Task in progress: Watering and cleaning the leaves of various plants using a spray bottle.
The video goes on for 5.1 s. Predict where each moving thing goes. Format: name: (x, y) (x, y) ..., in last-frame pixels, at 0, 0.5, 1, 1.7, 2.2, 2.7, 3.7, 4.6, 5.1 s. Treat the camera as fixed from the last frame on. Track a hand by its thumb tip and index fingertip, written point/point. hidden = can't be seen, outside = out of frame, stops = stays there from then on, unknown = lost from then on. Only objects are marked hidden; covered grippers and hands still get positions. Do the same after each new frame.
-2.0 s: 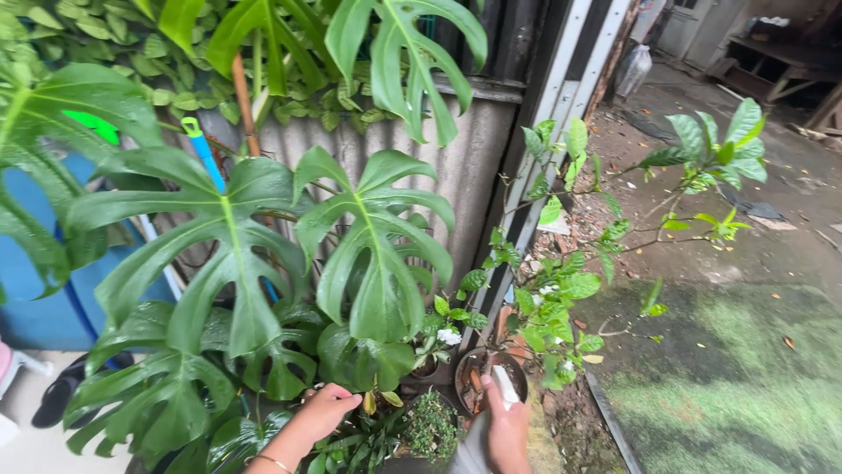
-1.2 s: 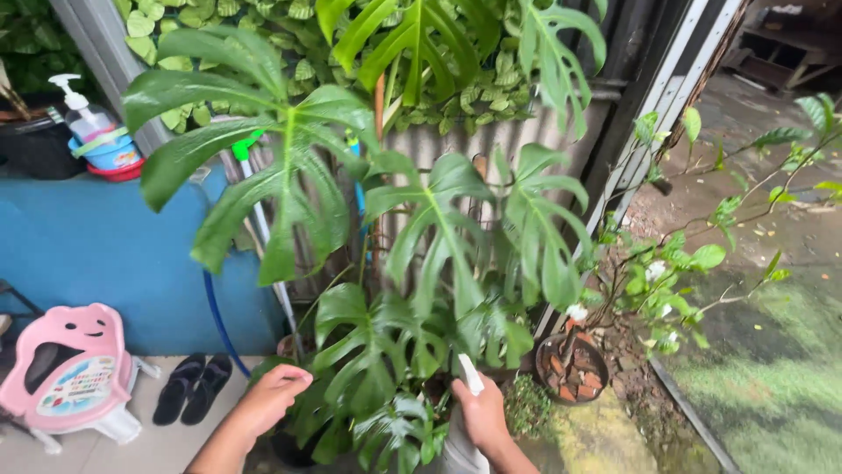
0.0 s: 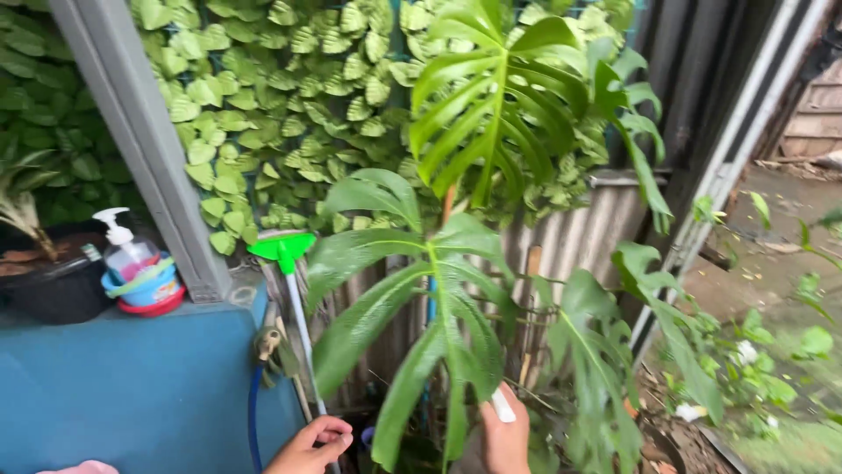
white spray bottle: (487, 435) (345, 385) (227, 343) (68, 232) outside outside outside outside outside

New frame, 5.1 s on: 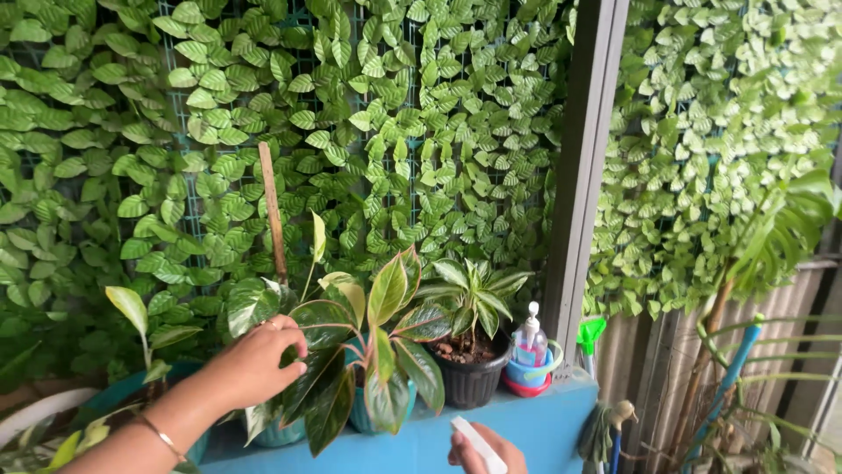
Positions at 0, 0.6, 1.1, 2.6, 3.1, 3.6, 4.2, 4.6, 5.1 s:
white spray bottle: (479, 449) outside (231, 460) hidden hidden outside (204, 471) (265, 440) (348, 407)
left hand: (301, 372)/(298, 357) (249, 392)/(252, 368) (93, 417)/(99, 395) unknown
right hand: (458, 435)/(454, 438) (378, 421)/(379, 435) (220, 429)/(224, 443) (256, 421)/(291, 398) (233, 437)/(241, 440) (238, 460)/(243, 470) (351, 462)/(353, 473) (414, 445)/(415, 453) (486, 436)/(482, 446)

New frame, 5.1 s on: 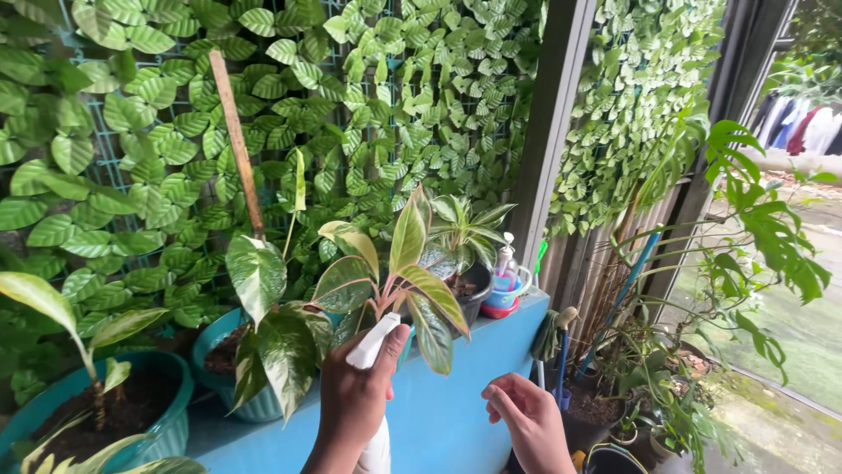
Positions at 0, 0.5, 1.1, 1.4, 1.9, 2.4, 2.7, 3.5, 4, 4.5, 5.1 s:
white spray bottle: (371, 402) (353, 389) (161, 473) outside outside outside outside hidden hidden hidden hidden
left hand: (403, 331)/(397, 360) (375, 308)/(377, 323) (196, 393)/(188, 417) outside outside outside outside unknown
right hand: (491, 388)/(486, 397) (498, 383)/(493, 391) (401, 404)/(397, 412) (348, 431)/(342, 441) outside outside outside unknown

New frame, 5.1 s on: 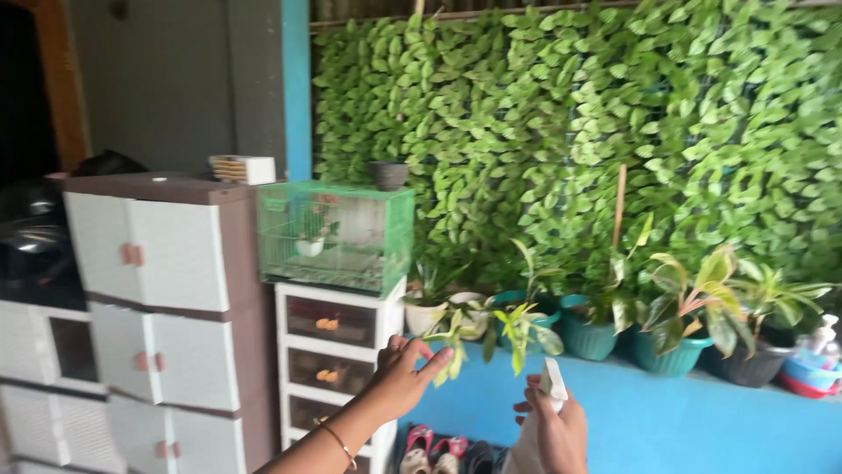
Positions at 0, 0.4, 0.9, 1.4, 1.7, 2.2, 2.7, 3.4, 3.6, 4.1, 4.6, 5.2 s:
white spray bottle: (537, 428) (578, 413) (487, 344) (508, 341) (563, 354) (639, 374) (699, 364) (777, 397) (792, 400) outside outside outside
left hand: (448, 359)/(428, 361) (462, 346)/(440, 355) (438, 298)/(428, 311) (461, 284)/(455, 295) (497, 284)/(491, 296) (569, 291)/(563, 302) (637, 294)/(632, 300) (706, 291)/(692, 270) (738, 294)/(732, 276) (832, 292)/(823, 289) (839, 307)/(826, 305) (834, 302)/(818, 296)
right hand: (532, 388)/(526, 380) (577, 376)/(572, 394) (487, 326)/(484, 337) (507, 314)/(504, 323) (568, 317)/(566, 327) (658, 335)/(649, 336) (721, 323)/(715, 333) (794, 350)/(789, 356) (814, 353)/(810, 348) outside outside outside

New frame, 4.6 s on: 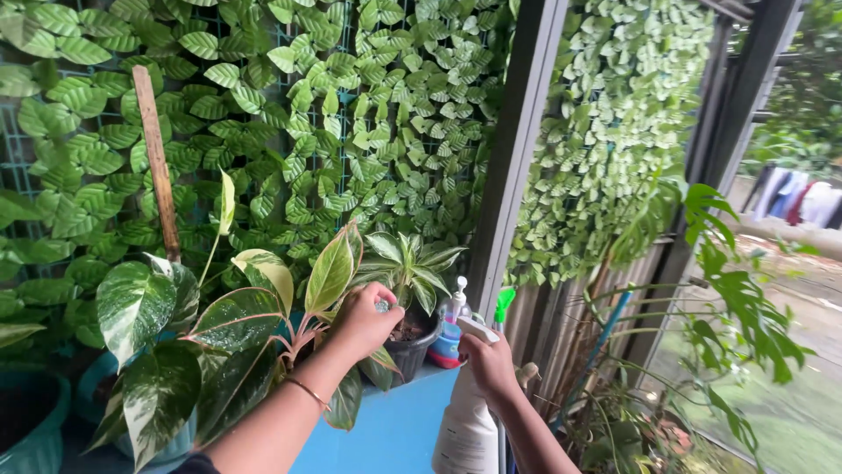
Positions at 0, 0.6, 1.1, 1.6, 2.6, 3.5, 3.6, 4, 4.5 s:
white spray bottle: (470, 406) (473, 388) (454, 399) (383, 419) (295, 472) outside outside outside (409, 426)
left hand: (398, 310)/(389, 306) (399, 294)/(388, 287) (324, 284)/(309, 275) (257, 296)/(259, 289) (153, 301)/(154, 290) outside/(640, 450) outside/(695, 451) (554, 388)/(539, 389) (421, 351)/(408, 365)
right hand: (464, 344)/(462, 350) (457, 336)/(454, 327) (443, 344)/(442, 347) (366, 358)/(365, 360) (287, 395)/(279, 384) (673, 456)/(668, 440) (674, 461)/(684, 447) (667, 466)/(668, 443) (479, 412)/(488, 416)

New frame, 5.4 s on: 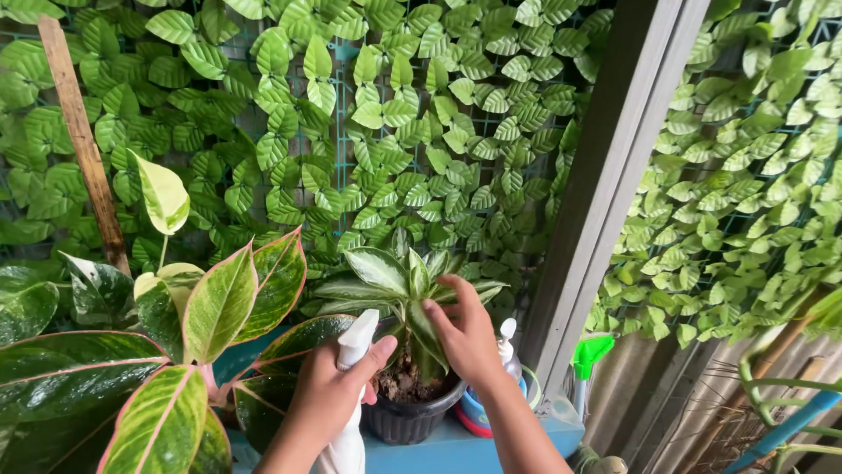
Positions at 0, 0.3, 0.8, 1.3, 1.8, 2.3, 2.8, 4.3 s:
white spray bottle: (345, 408) (334, 400) (333, 387) (334, 415) (335, 441) (345, 464) outside hidden
left hand: (389, 344)/(385, 355) (369, 329)/(367, 333) (371, 305)/(367, 312) (372, 343)/(367, 351) (377, 374)/(371, 367) (385, 385)/(381, 398) (385, 382)/(385, 390) outside
right hand: (431, 301)/(440, 286) (396, 336)/(409, 279) (404, 357)/(401, 318) (410, 351)/(420, 297) (443, 345)/(458, 305) (459, 362)/(469, 326) (452, 368)/(466, 329) unknown

